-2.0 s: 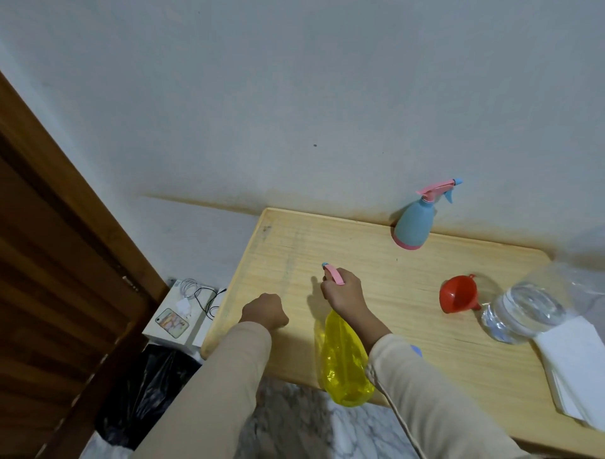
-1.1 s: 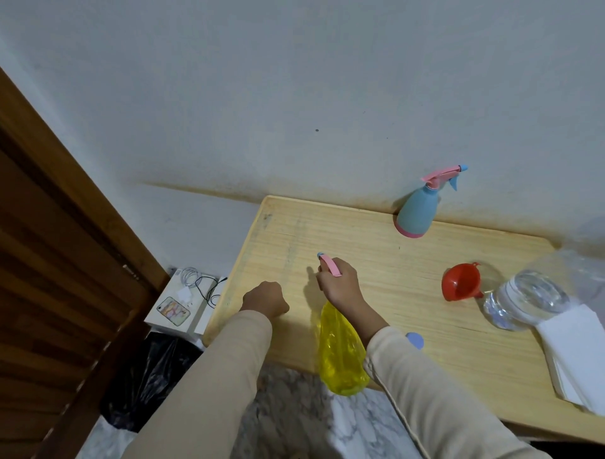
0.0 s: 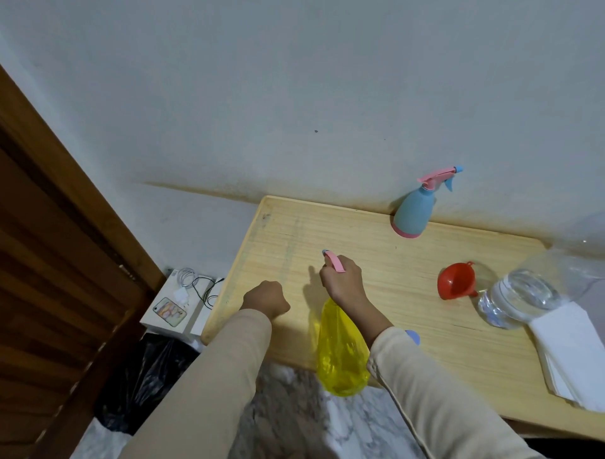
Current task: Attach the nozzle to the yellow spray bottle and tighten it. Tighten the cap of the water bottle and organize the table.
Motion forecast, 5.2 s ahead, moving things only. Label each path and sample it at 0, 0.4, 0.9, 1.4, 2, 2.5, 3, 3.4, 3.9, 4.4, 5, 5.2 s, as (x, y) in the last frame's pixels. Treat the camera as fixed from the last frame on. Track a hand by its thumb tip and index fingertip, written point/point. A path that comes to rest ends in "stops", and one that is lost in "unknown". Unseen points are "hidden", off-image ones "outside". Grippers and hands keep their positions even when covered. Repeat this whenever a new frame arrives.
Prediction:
yellow spray bottle: (340, 343) (364, 262) (365, 207) (358, 197) stops
blue bottle cap: (412, 337) (412, 337) (412, 337) (412, 337) (412, 337) (409, 338) (522, 334) outside outside outside outside outside
clear plastic water bottle: (550, 281) (550, 281) (550, 281) (550, 281) (550, 281) (550, 281) (577, 265) (574, 270) (570, 264) (574, 262) stops
left hand: (278, 304)/(274, 305) (346, 267)/(350, 249) (378, 220)/(369, 200) (360, 214)/(352, 193) (349, 218)/(343, 202) (548, 246)/(535, 219) outside/(595, 205) outside/(598, 203) outside/(594, 203) outside/(599, 206) outside/(593, 203) outside/(594, 205)
right hand: (327, 271)/(332, 275) (369, 199)/(377, 195) (365, 183)/(387, 168) (365, 166)/(388, 160) (404, 200)/(418, 182) (406, 328)/(416, 317) (518, 325)/(531, 325) outside outside outside outside outside

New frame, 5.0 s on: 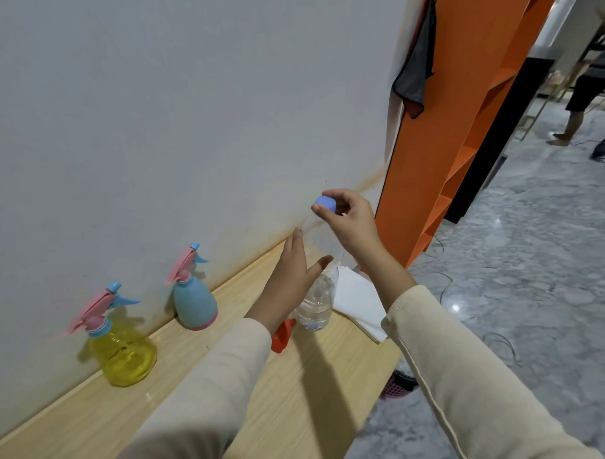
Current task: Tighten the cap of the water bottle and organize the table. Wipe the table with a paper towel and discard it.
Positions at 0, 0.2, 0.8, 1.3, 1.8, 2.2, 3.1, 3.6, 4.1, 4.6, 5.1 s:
blue bottle cap: (325, 204) (328, 209) (326, 211) (330, 211) (315, 205) (277, 173) (256, 160) stops
clear plastic water bottle: (320, 265) (320, 268) (320, 269) (322, 266) (314, 258) (286, 227) (261, 207) stops
red funnel: (283, 335) (283, 335) (283, 335) (279, 332) (272, 325) (255, 302) (246, 284) (254, 279) (276, 289) stops
left hand: (330, 253)/(297, 223) (334, 255)/(299, 225) (331, 256)/(295, 229) (306, 316)/(272, 281) (290, 328)/(269, 301) (276, 301)/(247, 289) (256, 284)/(236, 272) (272, 275)/(248, 263) (331, 299)/(324, 283) (331, 312)/(335, 300) (336, 293)/(335, 291)
right hand: (312, 204)/(322, 192) (308, 204)/(333, 200) (309, 206)/(327, 210) (308, 260)/(340, 219) (303, 281)/(313, 249) (274, 244)/(289, 219) (253, 233)/(268, 202) (300, 236)/(301, 222) (347, 312)/(347, 302) (354, 304)/(351, 304) (359, 297)/(355, 296)

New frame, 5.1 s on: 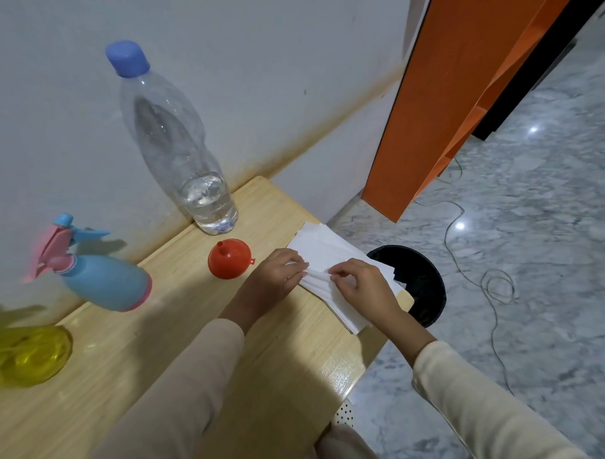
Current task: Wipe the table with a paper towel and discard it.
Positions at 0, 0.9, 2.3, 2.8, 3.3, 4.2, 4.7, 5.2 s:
white paper towel sheet: (326, 270) (330, 209) (241, 341) (221, 336) (203, 317) (173, 307) (157, 343) (200, 394)
left hand: (301, 271)/(302, 265) (302, 211)/(306, 202) (169, 430)/(122, 420) (168, 429)/(122, 420) (168, 428)/(122, 420) (171, 426)/(127, 420) (170, 427)/(124, 420) outside
right hand: (333, 275)/(328, 273) (356, 206)/(349, 207) (225, 358)/(253, 301) (210, 350)/(241, 294) (188, 328)/(226, 276) (157, 319)/(182, 271) (149, 361)/(147, 310) (184, 409)/(175, 350)

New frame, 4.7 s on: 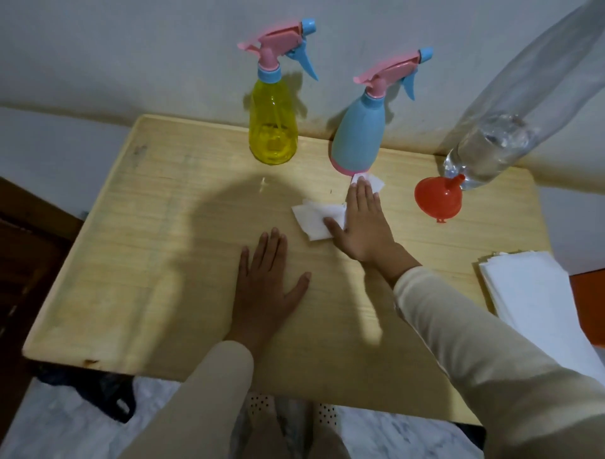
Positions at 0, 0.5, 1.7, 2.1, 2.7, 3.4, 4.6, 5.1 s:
white paper towel sheet: (338, 212) (338, 276) (204, 187) (188, 165) (182, 185) (171, 169) (172, 230) (192, 232)
left hand: (306, 273)/(281, 235) (244, 296)/(215, 268) (142, 262)/(122, 219) (147, 264)/(122, 219) (148, 265)/(120, 219) (151, 266)/(124, 222) (142, 274)/(90, 250) (144, 275)/(91, 251)
right hand: (326, 217)/(353, 183) (325, 273)/(350, 229) (161, 210)/(217, 184) (147, 189)/(193, 159) (161, 207)/(192, 162) (147, 188)/(180, 144) (180, 257)/(173, 222) (184, 246)/(189, 217)

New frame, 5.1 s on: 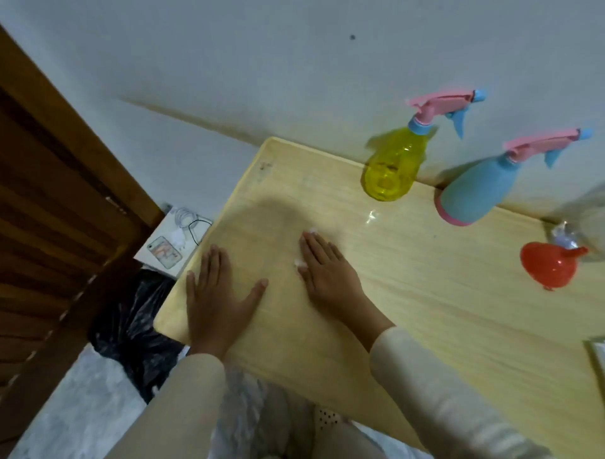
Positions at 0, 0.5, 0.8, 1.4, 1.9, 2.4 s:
white paper towel sheet: (305, 248) (464, 357) (354, 331) (363, 363) outside outside
left hand: (263, 279)/(218, 247) (261, 279)/(220, 250) (257, 290)/(225, 260) (273, 341)/(246, 304) outside/(390, 458) outside
right hand: (299, 260)/(303, 234) (445, 354)/(478, 352) (346, 343)/(359, 318) (365, 379)/(367, 356) outside outside

